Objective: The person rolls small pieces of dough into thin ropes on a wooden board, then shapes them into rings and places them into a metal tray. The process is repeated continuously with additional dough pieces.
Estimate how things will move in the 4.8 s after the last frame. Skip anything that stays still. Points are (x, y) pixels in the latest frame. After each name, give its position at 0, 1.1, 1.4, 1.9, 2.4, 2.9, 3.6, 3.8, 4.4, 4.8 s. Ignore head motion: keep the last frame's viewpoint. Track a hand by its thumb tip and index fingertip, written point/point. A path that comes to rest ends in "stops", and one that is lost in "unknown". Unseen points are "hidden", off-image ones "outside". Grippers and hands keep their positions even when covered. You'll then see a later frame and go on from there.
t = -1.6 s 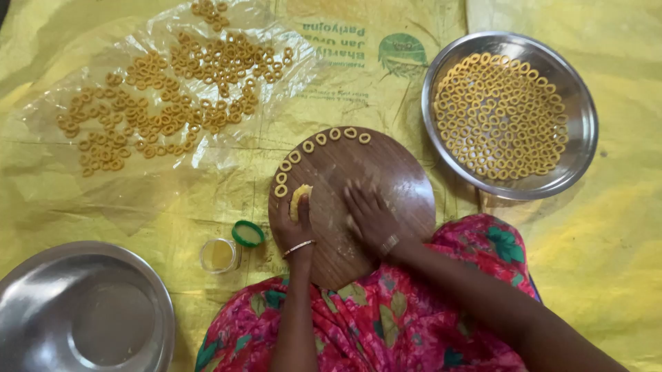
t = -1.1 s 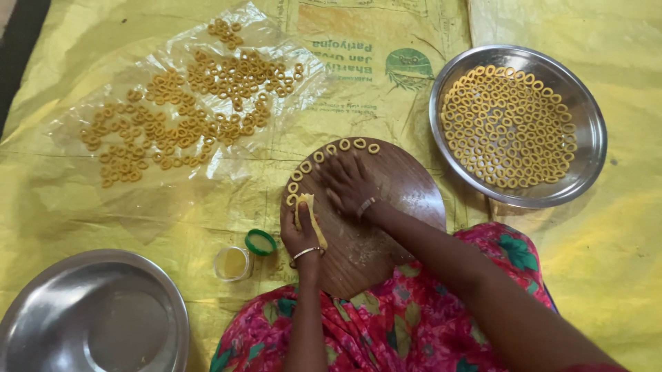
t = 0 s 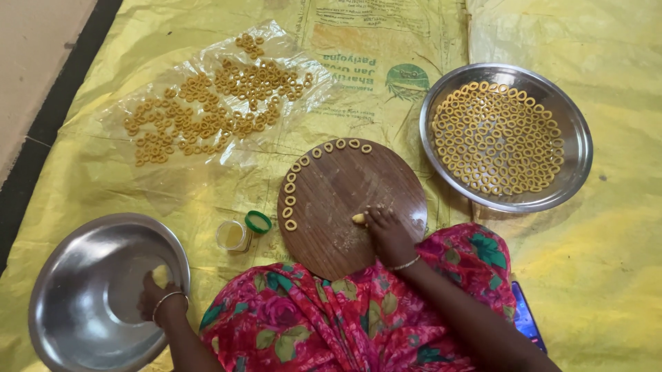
large log of yellow dough: (159, 277) (135, 293) stops
small piece of yellow dough: (359, 218) hidden hidden hidden (369, 215) (373, 216) stops
left hand: (169, 282)/(147, 273) (347, 279)/(317, 221) (345, 280)/(318, 221) (345, 281)/(319, 224) (343, 278)/(318, 218) (346, 278)/(317, 218) (344, 280)/(316, 219) (339, 277)/(316, 220) (344, 275)/(315, 216) (348, 276)/(317, 217)
right hand: (371, 232)/(366, 214) (314, 173)/(311, 149) (344, 239)/(340, 212) (318, 181)/(313, 157) (348, 240)/(338, 230) (359, 210)/(368, 183) (356, 247)/(358, 218) (328, 186)/(325, 160) (346, 233)/(341, 218) (375, 232)/(378, 207)

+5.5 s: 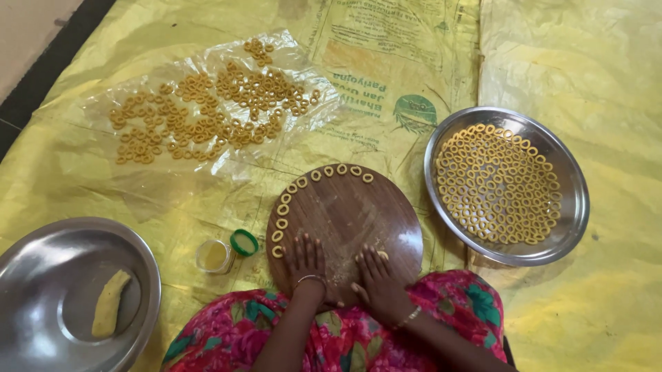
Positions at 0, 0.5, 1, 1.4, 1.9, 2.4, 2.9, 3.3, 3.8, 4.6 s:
small piece of yellow dough: (381, 255) (372, 249) (362, 242) (355, 223) (365, 243) (359, 229) (354, 216) hidden hidden (377, 238)
right hand: (355, 284)/(362, 253) (328, 198)/(331, 170) (367, 247)/(364, 238) (351, 222)/(359, 192) (356, 272)/(356, 242) (328, 189)/(334, 162) (356, 223)/(357, 219) (349, 231)/(357, 202) (360, 266)/(359, 235) (350, 266)/(344, 241)

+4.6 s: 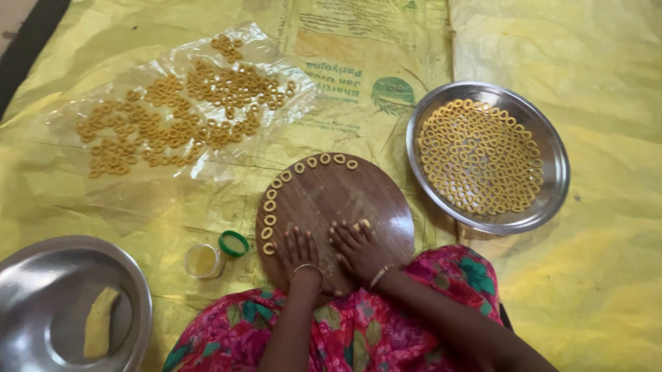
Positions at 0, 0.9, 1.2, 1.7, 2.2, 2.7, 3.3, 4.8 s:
small piece of yellow dough: (363, 224) (367, 232) (369, 235) (359, 227) (349, 219) (363, 240) stops
round steel tray of dough rings: (487, 157) (487, 157) (487, 157) (487, 157) (487, 157) (487, 157) (458, 161) (455, 167)
yellow dough ring: (352, 164) (352, 164) (352, 164) (352, 164) (352, 164) (352, 164) (352, 164) (395, 169)
left hand: (336, 294)/(307, 231) (338, 295)/(308, 230) (337, 294)/(306, 231) (339, 292)/(307, 229) (342, 288)/(309, 227) (334, 263)/(315, 201) (323, 223)/(309, 205) (319, 231)/(309, 206)
right hand: (340, 255)/(331, 231) (314, 183)/(319, 154) (348, 274)/(346, 240) (312, 199)/(313, 171) (355, 238)/(354, 225) (379, 217)/(376, 198) (393, 207)/(393, 192) (394, 176)/(396, 171)

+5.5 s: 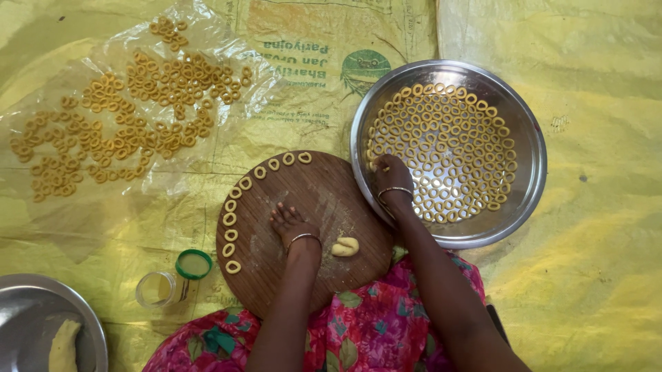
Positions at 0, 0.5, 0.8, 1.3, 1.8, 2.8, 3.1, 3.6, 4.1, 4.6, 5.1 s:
yellow dough ring: (304, 157) (301, 157) (319, 155) (378, 176) (375, 176) hidden hidden hidden hidden hidden hidden
yellow dough ring: (289, 159) (289, 159) (289, 159) (289, 159) (289, 159) (289, 159) (289, 159) (300, 142) (368, 148) (362, 150) (362, 151)
left hand: (303, 240)/(288, 207) (307, 232)/(289, 205) (308, 225)/(290, 204) (305, 226)/(288, 204) (306, 236)/(288, 204) (305, 227)/(288, 204) (310, 229)/(291, 204) (312, 222)/(291, 204) (304, 224)/(289, 203) (303, 237)/(289, 207) (300, 242)/(286, 206)
right hand: (380, 167)/(379, 162) (309, 152)/(310, 151) (322, 154)/(330, 149) (380, 179)/(383, 175) (379, 179)/(379, 175) (370, 205)/(378, 189) (296, 153)/(295, 151) (304, 150)/(305, 142) (370, 149)/(375, 145) (365, 150)/(367, 143) (370, 148)/(371, 140)

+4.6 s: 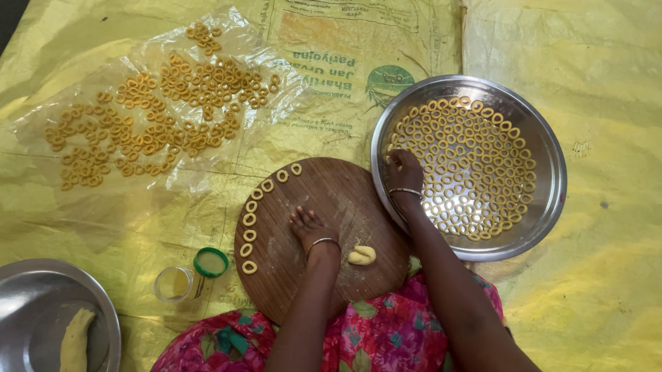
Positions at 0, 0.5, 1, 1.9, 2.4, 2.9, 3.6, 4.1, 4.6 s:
yellow dough ring: (296, 168) (296, 168) (296, 169) (391, 166) (390, 169) hidden hidden hidden hidden
yellow dough ring: (282, 176) (282, 176) (282, 176) (282, 176) (282, 176) (282, 176) (361, 160) (392, 178) (393, 180)
left hand: (321, 243)/(309, 212) (318, 247)/(306, 211) (335, 238)/(311, 211) (316, 253)/(311, 214) (321, 242)/(308, 210) (326, 233)/(310, 207) (327, 231)/(309, 208) (320, 239)/(306, 208) (322, 239)/(307, 209)
right hand: (389, 161)/(392, 154) (394, 158)/(396, 151) (297, 164)/(299, 160) (392, 171)/(396, 166) (390, 172)/(394, 168) (354, 170)/(352, 161) (365, 160)/(367, 153) (396, 182)/(397, 178) (396, 183)/(397, 179)

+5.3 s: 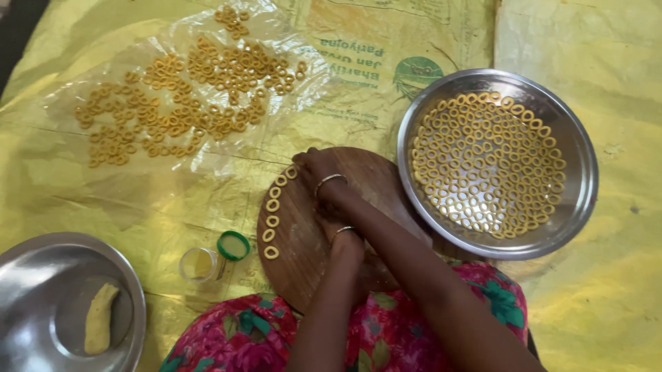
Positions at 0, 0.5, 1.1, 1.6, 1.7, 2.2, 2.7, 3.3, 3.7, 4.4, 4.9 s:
yellow dough ring: (292, 173) (413, 165) (421, 184) (420, 185) (419, 185) hidden hidden hidden hidden hidden hidden
yellow dough ring: (281, 181) (281, 181) (281, 181) (281, 181) (281, 181) (281, 181) (281, 181) (292, 166) (458, 171) (416, 157) (415, 158)
left hand: (352, 221)/(335, 198) (345, 225)/(331, 200) (341, 233)/(329, 199) (341, 234)/(328, 199) (341, 231)/(328, 198) (345, 230)/(329, 197) (352, 215)/(331, 196) (352, 220)/(335, 201) (341, 216)/(328, 197) (338, 234)/(328, 199) (339, 234)/(327, 199)
right hand: (301, 169)/(297, 163) (412, 166)/(416, 161) (426, 190)/(425, 184) (423, 189)/(422, 184) (423, 189)/(423, 183) (433, 232)/(439, 221) (352, 170)/(351, 165) (291, 169)/(294, 163) (454, 164)/(461, 161) (418, 161)/(419, 157) (416, 161)/(417, 158)

